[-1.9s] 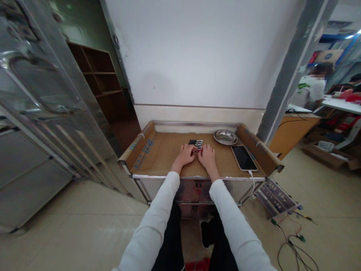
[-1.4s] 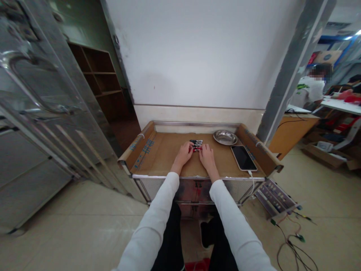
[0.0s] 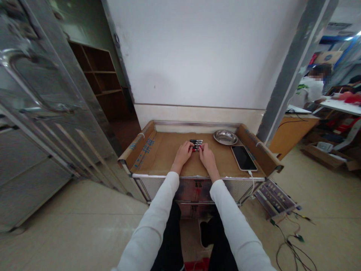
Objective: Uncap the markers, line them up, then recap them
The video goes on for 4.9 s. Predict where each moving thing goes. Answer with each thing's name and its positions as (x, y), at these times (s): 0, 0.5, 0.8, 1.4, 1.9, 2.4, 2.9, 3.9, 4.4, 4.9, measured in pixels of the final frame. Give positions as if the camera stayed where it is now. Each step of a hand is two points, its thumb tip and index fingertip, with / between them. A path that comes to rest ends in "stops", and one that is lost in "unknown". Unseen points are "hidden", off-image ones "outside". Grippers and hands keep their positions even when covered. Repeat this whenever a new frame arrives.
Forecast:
red marker: (196, 150) (196, 151) (195, 148) (184, 144) (180, 146) stops
left hand: (192, 148)/(195, 147) (195, 152)/(196, 150) (195, 150)/(196, 149) (186, 144)/(187, 145) (181, 146)/(184, 146) (181, 147)/(182, 146) (181, 148)/(181, 145) (191, 151)/(192, 150) (192, 152)/(193, 151) (194, 152)/(195, 152)

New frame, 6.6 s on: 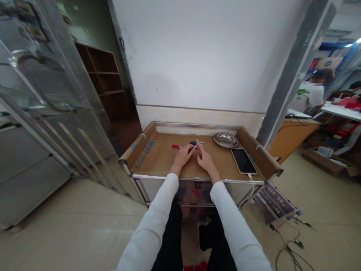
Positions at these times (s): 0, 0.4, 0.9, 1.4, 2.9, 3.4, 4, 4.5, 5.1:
black marker: (192, 148) (183, 146) (180, 148) (178, 148) stops
black marker: (196, 147) (196, 147) (196, 147) (196, 147) (196, 147) (196, 147) (196, 155) (193, 150) (179, 149)
left hand: (194, 149)/(194, 148) (183, 147)/(183, 146) (181, 148)/(180, 147) (182, 148)/(181, 147) (194, 154)/(195, 154) (195, 151)/(197, 148) (197, 156)/(196, 154) (194, 151)/(194, 150) (180, 149)/(180, 148)
right hand: (199, 155)/(197, 142) (198, 154)/(195, 146) (198, 155)/(195, 148) (198, 154)/(197, 147) (200, 154)/(199, 153) (199, 153)/(197, 151) (205, 151)/(204, 149) (199, 153)/(195, 145) (198, 155)/(197, 146)

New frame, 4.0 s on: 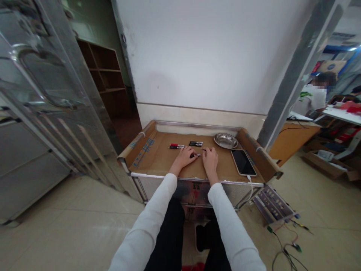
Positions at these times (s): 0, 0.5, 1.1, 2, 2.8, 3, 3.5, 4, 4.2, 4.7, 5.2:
black marker: (195, 155) (192, 150) (178, 148) stops
left hand: (197, 156)/(196, 154) (193, 151)/(193, 150) (179, 149)/(179, 147) (191, 149)/(193, 148) (195, 148)/(196, 148) (195, 149)/(197, 149) (195, 151)/(197, 151) (196, 151)/(197, 152) (196, 151)/(198, 151) (194, 149)/(196, 144) (198, 153)/(199, 149)
right hand: (205, 151)/(203, 149) (199, 154)/(195, 145) (198, 155)/(197, 147) (200, 152)/(199, 146) (202, 152)/(203, 151) (202, 152)/(203, 151) (202, 152)/(202, 151) (201, 151)/(201, 152) (200, 151)/(199, 151) (200, 150)/(198, 149) (202, 149)/(200, 148)

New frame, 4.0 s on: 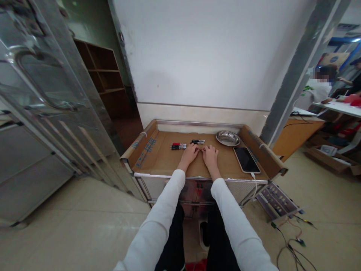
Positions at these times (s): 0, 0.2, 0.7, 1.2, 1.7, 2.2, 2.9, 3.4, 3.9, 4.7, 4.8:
black marker: (197, 143) (197, 143) (198, 143) (199, 146) (199, 148) (198, 145) (196, 145) (180, 144) (179, 149) stops
left hand: (198, 150)/(199, 150) (199, 149)/(200, 149) (196, 147)/(199, 143) (200, 152)/(201, 147) (200, 151)/(199, 150) (199, 147)/(199, 146) (197, 145)/(197, 144) (185, 143)/(184, 142) (181, 148)/(181, 147) (189, 148)/(190, 147) (192, 149)/(194, 148)
right hand: (204, 150)/(203, 150) (202, 150)/(202, 149) (202, 149)/(201, 147) (204, 147)/(203, 146) (205, 147)/(203, 146) (205, 147)/(203, 146) (200, 150)/(200, 137) (200, 149)/(198, 149) stops

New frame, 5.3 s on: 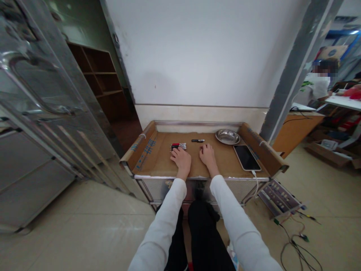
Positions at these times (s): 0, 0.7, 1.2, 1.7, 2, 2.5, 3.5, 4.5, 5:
left hand: (183, 152)/(180, 150) (195, 150)/(197, 151) (186, 157)/(186, 153) unknown
right hand: (202, 150)/(201, 148) (201, 149)/(200, 141) (201, 148)/(201, 143) (204, 148)/(204, 147) (203, 148)/(203, 146) (201, 148)/(199, 147) (201, 146)/(199, 145) (206, 142)/(204, 143) (207, 143)/(204, 144)

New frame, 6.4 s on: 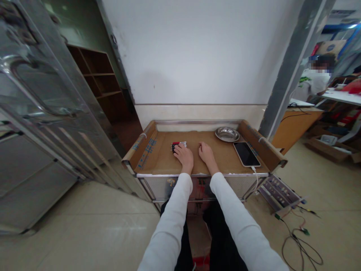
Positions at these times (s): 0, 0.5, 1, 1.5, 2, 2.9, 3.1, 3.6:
black marker: (180, 150) (179, 150) (179, 151) (179, 151) (179, 151) (180, 150) (184, 148) (194, 144)
left hand: (184, 148)/(181, 147) (184, 148)/(179, 146) (196, 148)/(199, 146) (196, 151)/(200, 148) (196, 150)/(200, 148) (192, 148)/(189, 146) (197, 147)/(198, 147) (192, 147)/(193, 142)

